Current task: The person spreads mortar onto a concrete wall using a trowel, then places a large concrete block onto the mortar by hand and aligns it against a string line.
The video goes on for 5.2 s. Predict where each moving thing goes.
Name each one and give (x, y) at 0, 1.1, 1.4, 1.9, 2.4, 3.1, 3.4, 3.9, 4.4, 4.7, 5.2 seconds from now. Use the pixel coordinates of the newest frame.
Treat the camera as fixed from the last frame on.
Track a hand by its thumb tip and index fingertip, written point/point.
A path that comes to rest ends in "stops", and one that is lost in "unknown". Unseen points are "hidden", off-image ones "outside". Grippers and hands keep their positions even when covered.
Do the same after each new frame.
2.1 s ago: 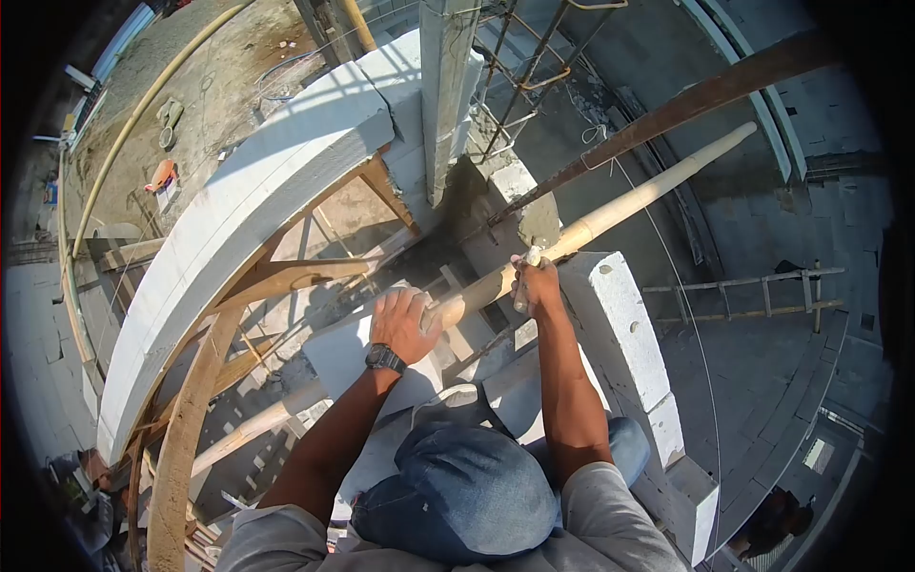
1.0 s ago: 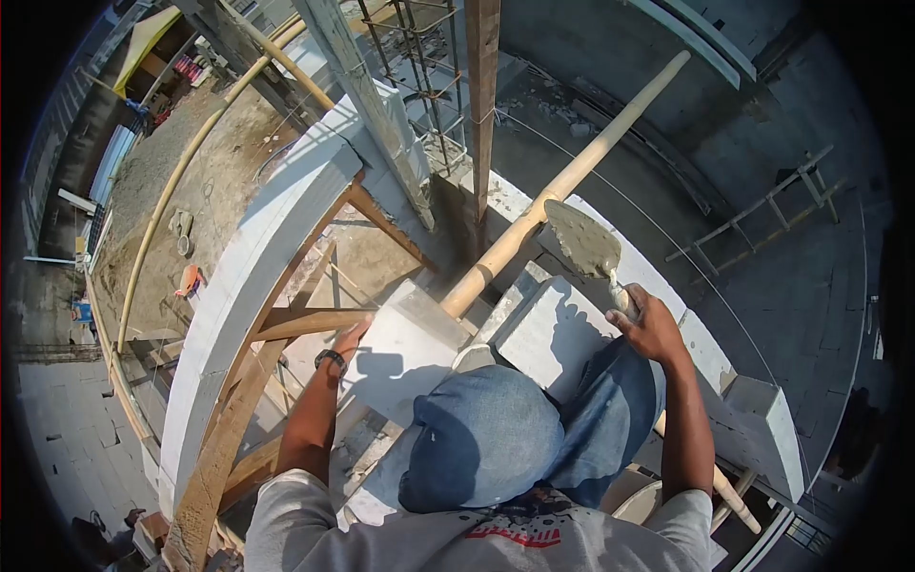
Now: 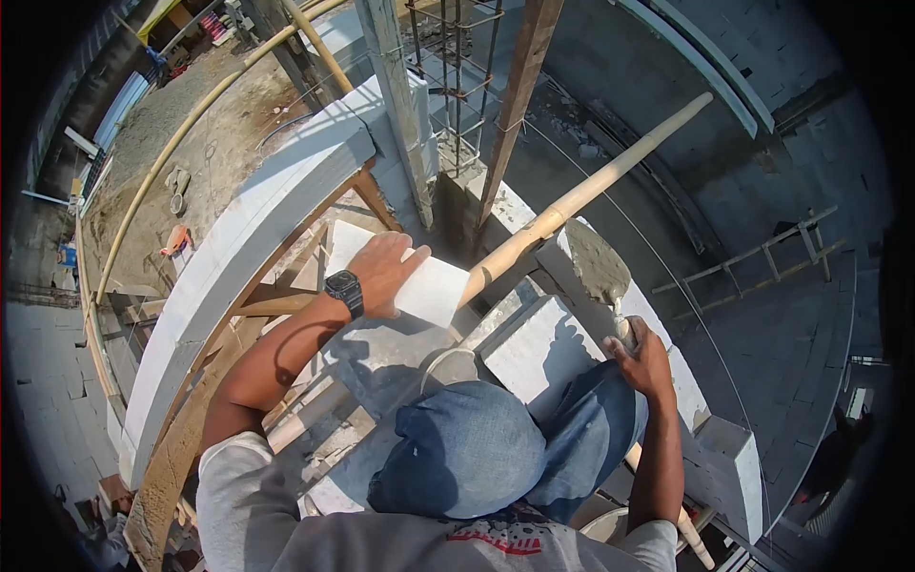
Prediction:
pointed mortar trowel: (605, 279) (661, 329) (668, 389) (668, 406) (669, 479) (597, 533) (603, 545) (627, 513) (600, 263) (526, 201) (515, 214)
cut white concrete block: (396, 277) (453, 215) (456, 218) (448, 227) (464, 262) (463, 320) (468, 319) (437, 309) (412, 307) (404, 302) (402, 287)
left hand: (394, 310)/(424, 249) (448, 222)/(478, 207) (443, 228)/(479, 208) (457, 237)/(480, 224) (434, 288)/(473, 232) (417, 309)/(451, 257) (421, 315)/(452, 264) (415, 334)/(439, 281) (417, 349)/(434, 290) (420, 333)/(429, 293) (422, 325)/(430, 288)
right hand: (609, 341)/(624, 329) (652, 385)/(667, 378) (651, 437)/(663, 436) (645, 450)/(654, 455) (633, 515)/(639, 519) (584, 536)/(579, 540) (584, 567)/(581, 570) (599, 550)/(602, 547) (609, 319)/(611, 319) (523, 234)/(525, 238) (509, 237)/(516, 221)

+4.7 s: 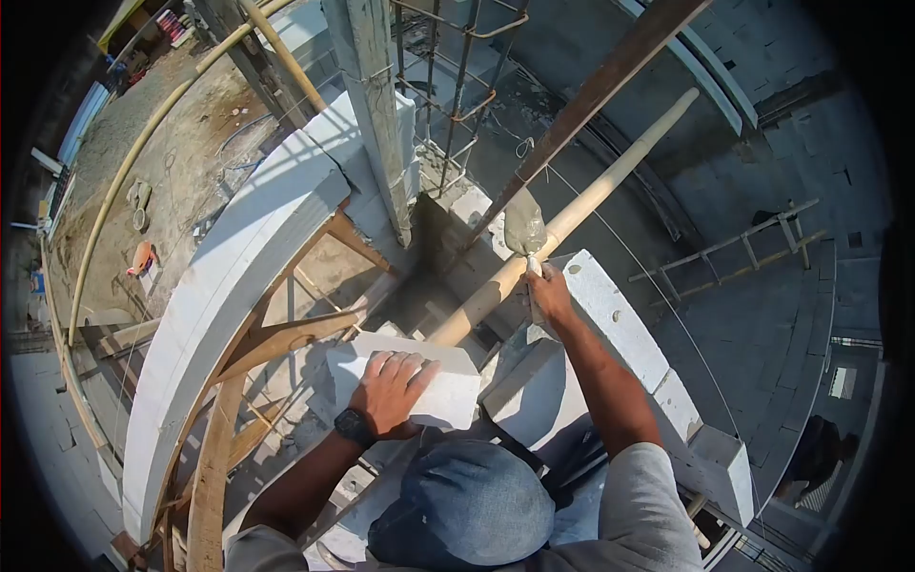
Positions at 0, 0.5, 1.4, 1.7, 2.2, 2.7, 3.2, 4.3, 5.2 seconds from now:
pointed mortar trowel: (526, 236) (507, 241) (513, 238) (500, 235) (496, 231) (491, 226) (507, 212) stops
cut white concrete block: (406, 380) (403, 368) (408, 372) (407, 373) (405, 368) (404, 366) (405, 361) stops
left hand: (424, 403)/(430, 363) (427, 402)/(433, 362) (434, 411)/(438, 358) (433, 410)/(436, 361) (431, 406)/(436, 362) (430, 405)/(434, 362) (428, 394)/(438, 357) (434, 385)/(444, 348) (431, 382)/(443, 346)
right hand: (524, 274)/(525, 277) (502, 268)/(509, 249) (505, 273)/(517, 261) (498, 256)/(508, 256) (504, 259)/(514, 256) (500, 255)/(512, 249) (528, 233)/(539, 223) (528, 237)/(528, 220) (523, 236)/(525, 223)

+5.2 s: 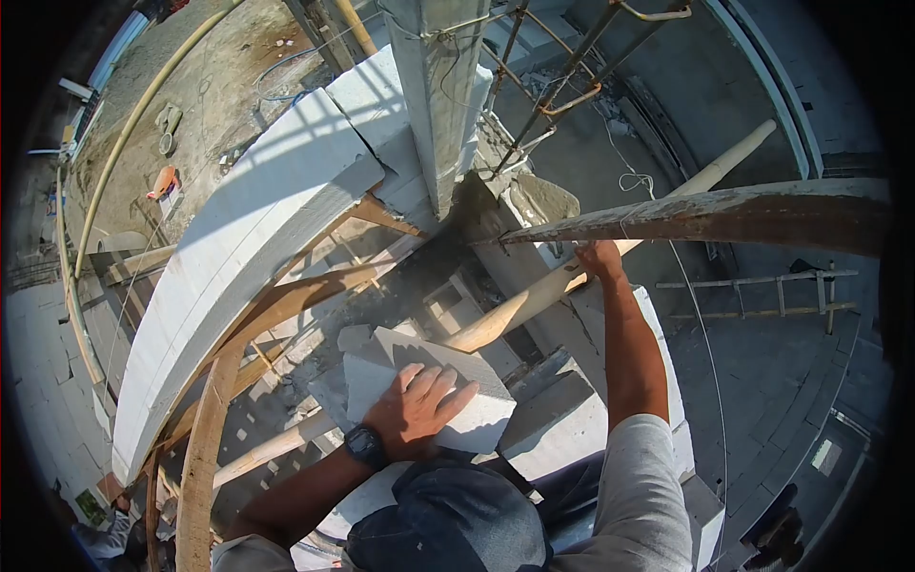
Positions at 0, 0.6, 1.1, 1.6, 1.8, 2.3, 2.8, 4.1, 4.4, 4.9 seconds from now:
pointed mortar trowel: (560, 214) (585, 223) (614, 230) (555, 261) (554, 266) (561, 288) (590, 331) hidden hidden hidden
cut white concrete block: (429, 390) (430, 391) (430, 395) (436, 404) (439, 404) (433, 406) (434, 409) (463, 422) (498, 469) (776, 528)
left hand: (447, 420)/(469, 384) (455, 425)/(471, 386) (450, 442)/(469, 384) (454, 440)/(483, 379) (452, 437)/(485, 377) (443, 440)/(477, 386) (444, 439)/(475, 385) (459, 451)/(510, 398) (507, 491)/(562, 438) (461, 346)/(442, 287)
right hand: (576, 246)/(580, 230) (617, 241)/(617, 218) (639, 243)/(637, 240) (547, 299)/(559, 294) (542, 299)/(552, 296) (539, 321)/(550, 316) (576, 370)/(587, 366) (597, 544)/(654, 514) (523, 504)/(591, 438) unknown

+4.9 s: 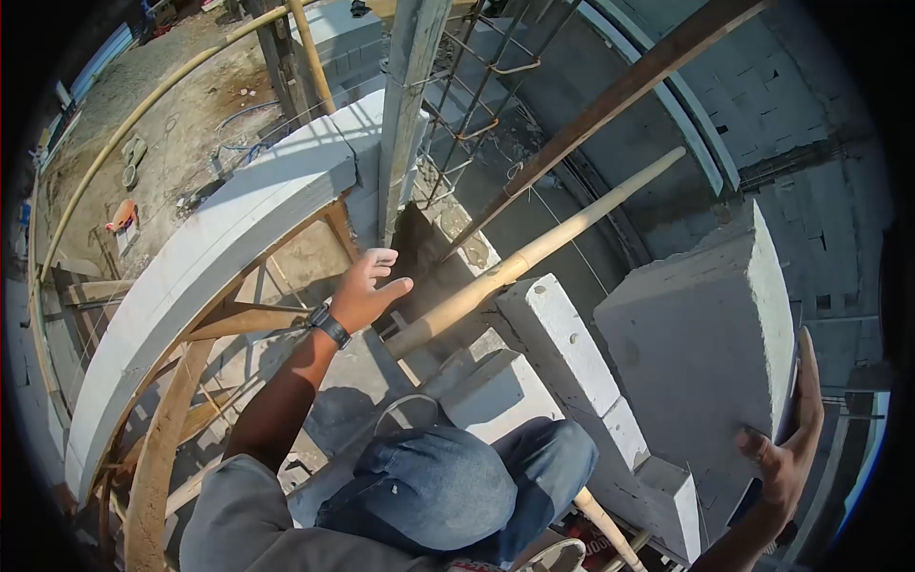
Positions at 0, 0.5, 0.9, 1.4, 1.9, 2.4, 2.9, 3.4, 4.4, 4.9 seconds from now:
cut white concrete block: (701, 350) (566, 196) (495, 203) (482, 214) (478, 219) (476, 220) (472, 221) (479, 227) (483, 223) (470, 221)
left hand: (408, 286)/(393, 253) (507, 277)/(498, 269) (498, 250)/(505, 255) (486, 265)/(492, 264) (483, 268)/(489, 269) (475, 272)/(488, 271) (472, 276)/(488, 273) (484, 272)/(492, 278) (492, 284)/(487, 281) (469, 281)/(466, 282)
right hand: (742, 431)/(799, 328) (583, 210)/(610, 195) (510, 217)/(520, 216) (500, 242)/(512, 222) (491, 245)/(511, 221) (493, 249)/(510, 222) (492, 251)/(501, 226) (596, 307)/(594, 303) (499, 270)/(520, 222) (502, 272)/(520, 223)

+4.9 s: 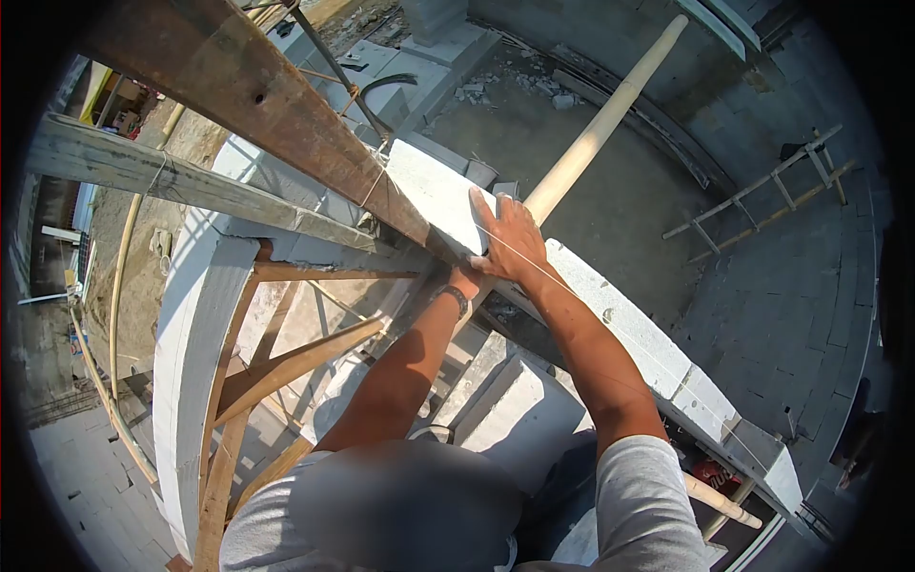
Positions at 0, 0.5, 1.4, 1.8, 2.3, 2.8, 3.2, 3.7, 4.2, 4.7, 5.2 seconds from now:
left hand: (483, 260)/(482, 260) (487, 257)/(486, 259) (492, 254)/(489, 253) (492, 252)/(489, 250) (491, 250)/(489, 246) (498, 245)/(488, 231) (490, 251)/(490, 245) (500, 250)/(483, 243) (506, 253)/(491, 243) (478, 318)/(449, 277) (465, 292)/(471, 234)
right hand: (481, 260)/(478, 190) (478, 262)/(476, 190) (480, 261)/(477, 191) (481, 260)/(477, 189) (475, 255)/(477, 187) (472, 232)/(488, 188) (466, 242)/(492, 185) (466, 242)/(495, 185) (480, 220)/(500, 180) (612, 363)/(628, 333) (647, 410)/(661, 388)

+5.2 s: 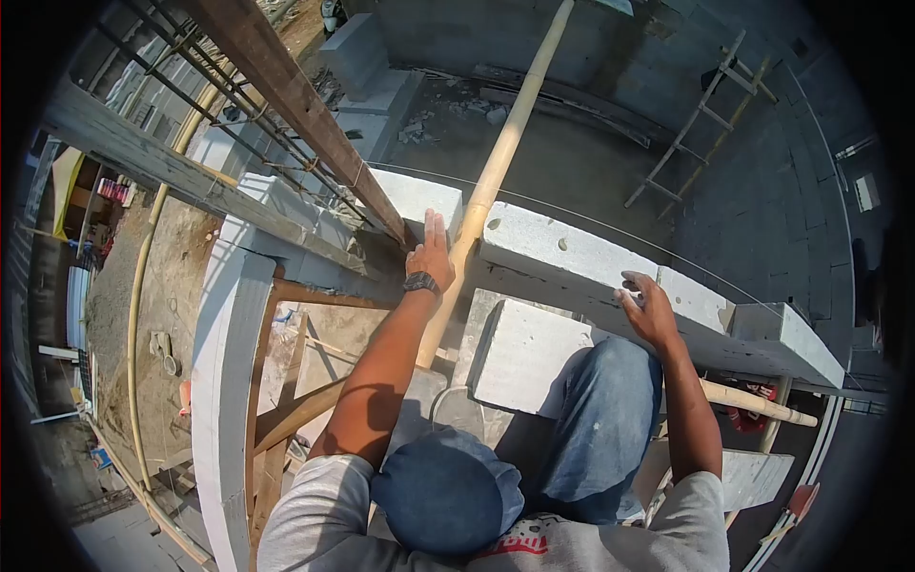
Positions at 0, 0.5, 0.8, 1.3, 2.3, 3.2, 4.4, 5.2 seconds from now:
left hand: (444, 263)/(434, 215) (439, 266)/(433, 214) (440, 268)/(433, 215) (452, 294)/(430, 255) (451, 346)/(423, 318) unknown
right hand: (620, 295)/(626, 277) (480, 237)/(472, 201) (468, 246)/(466, 203) (490, 231)/(508, 198) (502, 211)/(508, 202) (558, 249)/(567, 219) (669, 319)/(682, 300) (674, 501)/(674, 508)

